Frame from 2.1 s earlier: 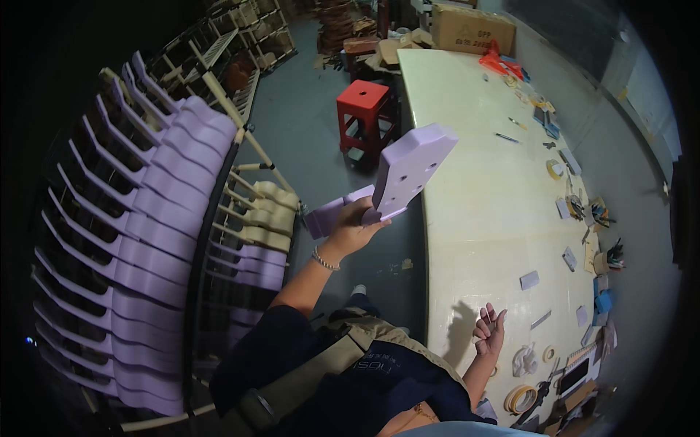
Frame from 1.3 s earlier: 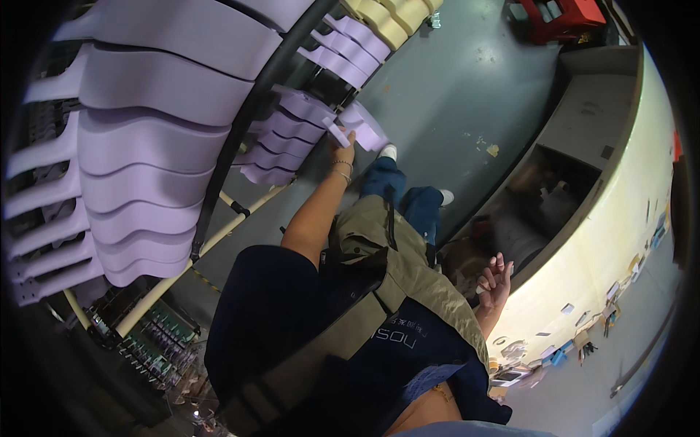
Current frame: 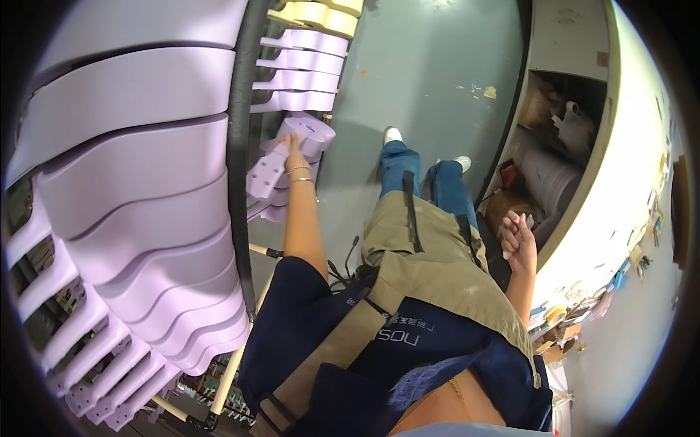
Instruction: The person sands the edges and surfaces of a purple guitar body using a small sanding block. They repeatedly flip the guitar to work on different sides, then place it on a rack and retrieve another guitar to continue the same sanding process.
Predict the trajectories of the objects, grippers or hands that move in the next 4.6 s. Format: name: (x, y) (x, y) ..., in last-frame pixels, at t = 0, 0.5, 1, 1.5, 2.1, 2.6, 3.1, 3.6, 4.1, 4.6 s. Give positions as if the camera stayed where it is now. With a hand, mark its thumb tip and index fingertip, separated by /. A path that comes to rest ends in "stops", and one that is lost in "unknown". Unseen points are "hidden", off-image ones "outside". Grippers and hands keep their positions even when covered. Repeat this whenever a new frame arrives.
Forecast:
purple ukulele: (295, 144) (555, 181) (621, 226) (633, 199) (629, 206) (626, 216) (590, 165) (617, 207) stops
small masking tape roll: (560, 287) (560, 287) (560, 287) (560, 287) (560, 287) (560, 287) (555, 285) (598, 276) (599, 271) (579, 279)
small metal scraper blade: (527, 223) (570, 235) hidden hidden (579, 289) (581, 297) (548, 282) (582, 285) (583, 280) (568, 293)
left hand: (291, 131)/(287, 135) (427, 336)/(479, 218) unknown
right hand: (524, 216)/(511, 214) (580, 226)/(570, 208) (591, 277)/(591, 252) (593, 279)/(594, 252) (588, 291)/(585, 269) (592, 298)/(588, 277) (552, 275)/(550, 281) (592, 270)/(591, 269) (591, 265)/(591, 268) (575, 279)/(573, 278)

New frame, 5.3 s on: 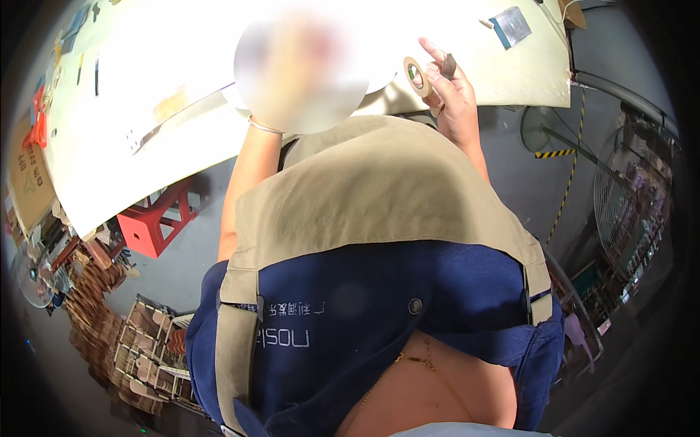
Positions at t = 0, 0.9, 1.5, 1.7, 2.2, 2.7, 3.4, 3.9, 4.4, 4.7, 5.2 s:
small masking tape roll: (417, 76) (418, 82) (420, 84) (406, 93) (386, 100) (410, 95) (410, 92) (402, 94) (461, 52) (468, 41) hidden
small metal scraper blade: (448, 67) (451, 71) (451, 73) (432, 73) (398, 71) (425, 69) (434, 72) (425, 95) (464, 54) (477, 40) (467, 31)
left hand: (342, 48)/(333, 41) (355, 59)/(339, 38) (347, 50)/(349, 54) (356, 54)/(345, 52) (356, 61)/(350, 58) (349, 56)/(347, 53) (349, 88)/(354, 70) (381, 88)/(378, 82) (351, 87)/(342, 82) (292, 93)/(289, 94) (237, 42)/(238, 48)
right hand: (432, 69)/(423, 46) (432, 74)/(425, 51) (435, 76)/(423, 56) (416, 79)/(400, 60) (384, 83)/(367, 58) (412, 76)/(393, 57) (415, 80)/(401, 52) (405, 94)/(397, 74) (461, 36)/(458, 35) (467, 34)/(474, 15) (452, 27)/(483, 1)

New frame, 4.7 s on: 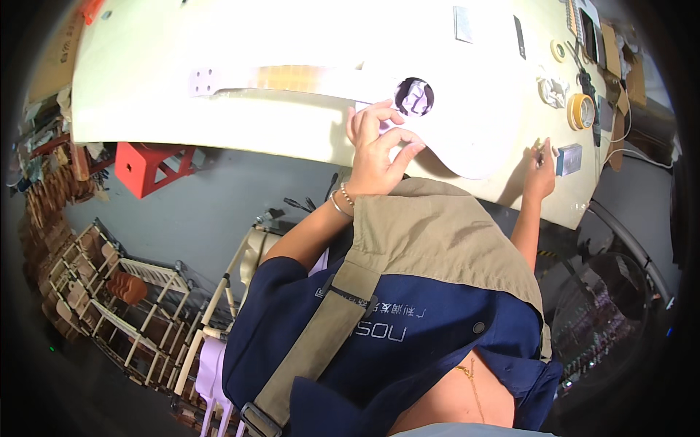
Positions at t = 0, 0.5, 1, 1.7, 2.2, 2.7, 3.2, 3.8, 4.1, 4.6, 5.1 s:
purple ukulele: (413, 97) (413, 97) (413, 97) (423, 101) (496, 165) (472, 124) (415, 146) (355, 169) (340, 191) (338, 178) (372, 161)
small metal scraper blade: (540, 160) (540, 153) (532, 155) (527, 159) (522, 163) (536, 167) (553, 173) (522, 206) (515, 233) (518, 177) (517, 145)
left hand: (420, 148)/(416, 147) (393, 64)/(387, 68) (348, 50)/(300, 31) (282, 72)/(294, 57) (353, 152)/(393, 70) (496, 187)/(466, 103) (257, 143)/(259, 121) (254, 169)/(262, 151) (267, 179)/(274, 160) (213, 222)/(223, 207) (218, 200)/(204, 159)
right hand: (536, 151)/(550, 140) (532, 144)/(565, 138) (519, 140)/(533, 132) (522, 142)/(500, 126) (541, 152)/(521, 144) (521, 145)/(515, 147) (556, 161)/(528, 148) (475, 239)/(508, 129) (465, 263)/(490, 184) (509, 134)/(475, 118) (542, 146)/(488, 113)

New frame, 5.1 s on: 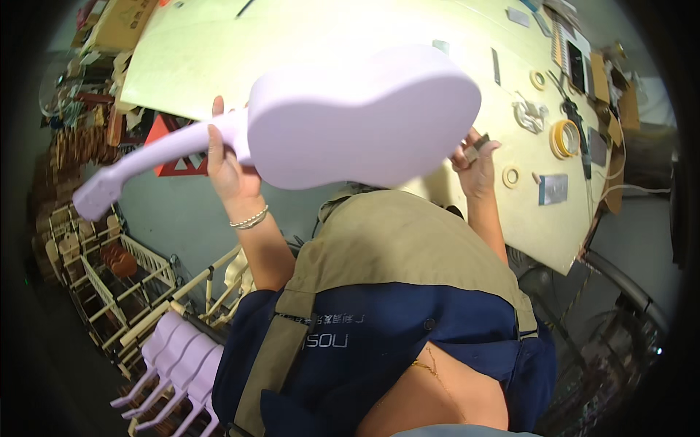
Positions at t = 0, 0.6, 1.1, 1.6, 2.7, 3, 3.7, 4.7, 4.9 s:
purple ukulele: (323, 126) (344, 124) (422, 78) (438, 80) (466, 88) (478, 96) (487, 107) (458, 78) (458, 71)
small masking tape roll: (512, 177) (512, 177) (512, 177) (512, 177) (535, 101) (541, 91) (541, 95) (501, 63) (490, 55)
small metal scraper blade: (477, 149) (482, 150) (482, 145) (486, 148) (549, 151) (550, 153) (557, 133) (467, 101) (454, 90)
left hand: (213, 127)/(216, 106) (242, 101)/(248, 86) (422, 41)/(415, 28) (447, 40)/(444, 30) (490, 45)/(504, 30) (515, 82)/(526, 69) (516, 83)/(519, 80) outside outside
right hand: (498, 143)/(452, 124) (452, 141)/(473, 110) (460, 137)/(483, 104) (462, 136)/(483, 108) (522, 120)/(532, 111) (519, 112)/(537, 102) (546, 90)/(547, 85) (462, 107)/(464, 88) (452, 102)/(459, 82)

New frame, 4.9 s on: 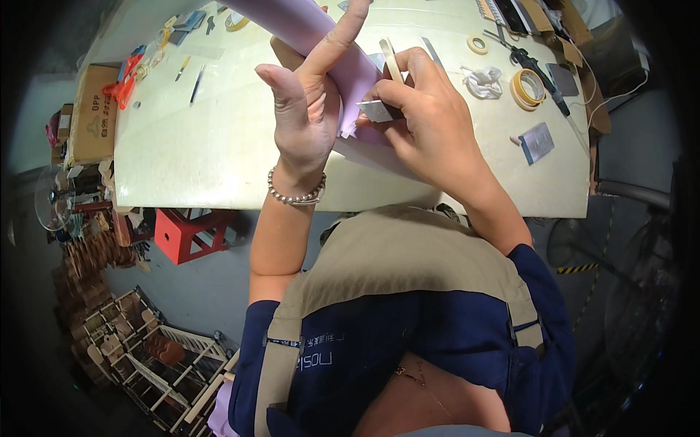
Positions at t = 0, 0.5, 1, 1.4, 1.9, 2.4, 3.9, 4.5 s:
purple ukulele: (355, 104) (364, 115) (313, 134) (331, 133) (323, 139) (324, 136) (339, 155) (362, 148)
small masking tape roll: (390, 63) (444, 40) (494, 131) stops
small metal scraper blade: (377, 110) (438, 58) (455, 116) (461, 145) (465, 149) (470, 149) (487, 164) (499, 156)
left hand: (232, 83)/(348, 6) (314, 74)/(287, 7) (229, 107)/(234, 104) (243, 135)/(249, 129) (233, 154)/(243, 144) (228, 158)/(240, 146) (320, 78)/(311, 96) (588, 327)/(604, 314)
right hand: (382, 122)/(377, 102) (397, 84)/(426, 66) (481, 137)/(491, 132) (463, 131)/(439, 125) (467, 137)/(439, 121) (475, 136)/(447, 118) (492, 155)/(471, 158) (504, 146)/(483, 146)

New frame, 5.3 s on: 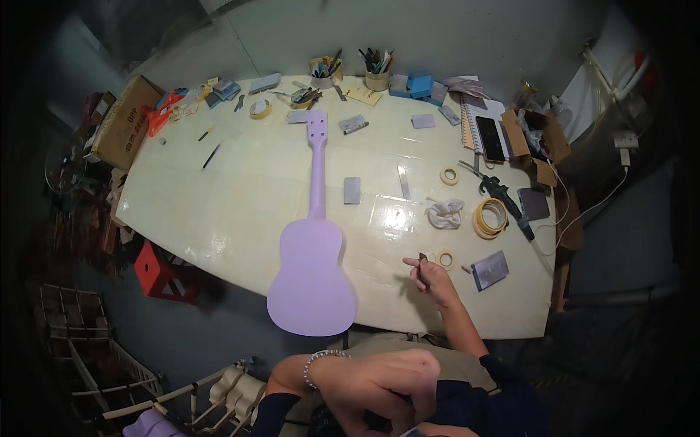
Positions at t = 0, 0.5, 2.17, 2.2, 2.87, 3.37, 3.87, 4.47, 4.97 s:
small metal scraper blade: (422, 268) (406, 283) (351, 244) (351, 244) (352, 244) (353, 246) (353, 248) (352, 245) (349, 241)
left hand: outside/(400, 432) (348, 346)/(346, 329) (327, 262)/(313, 223) stops
right hand: (424, 259)/(405, 264) (412, 270)/(404, 277) (352, 250)/(352, 242) (352, 250)/(352, 242) (356, 248)/(358, 244) (356, 250)/(358, 246) (355, 252)/(356, 247) (355, 251)/(358, 247) (353, 246)/(356, 243)

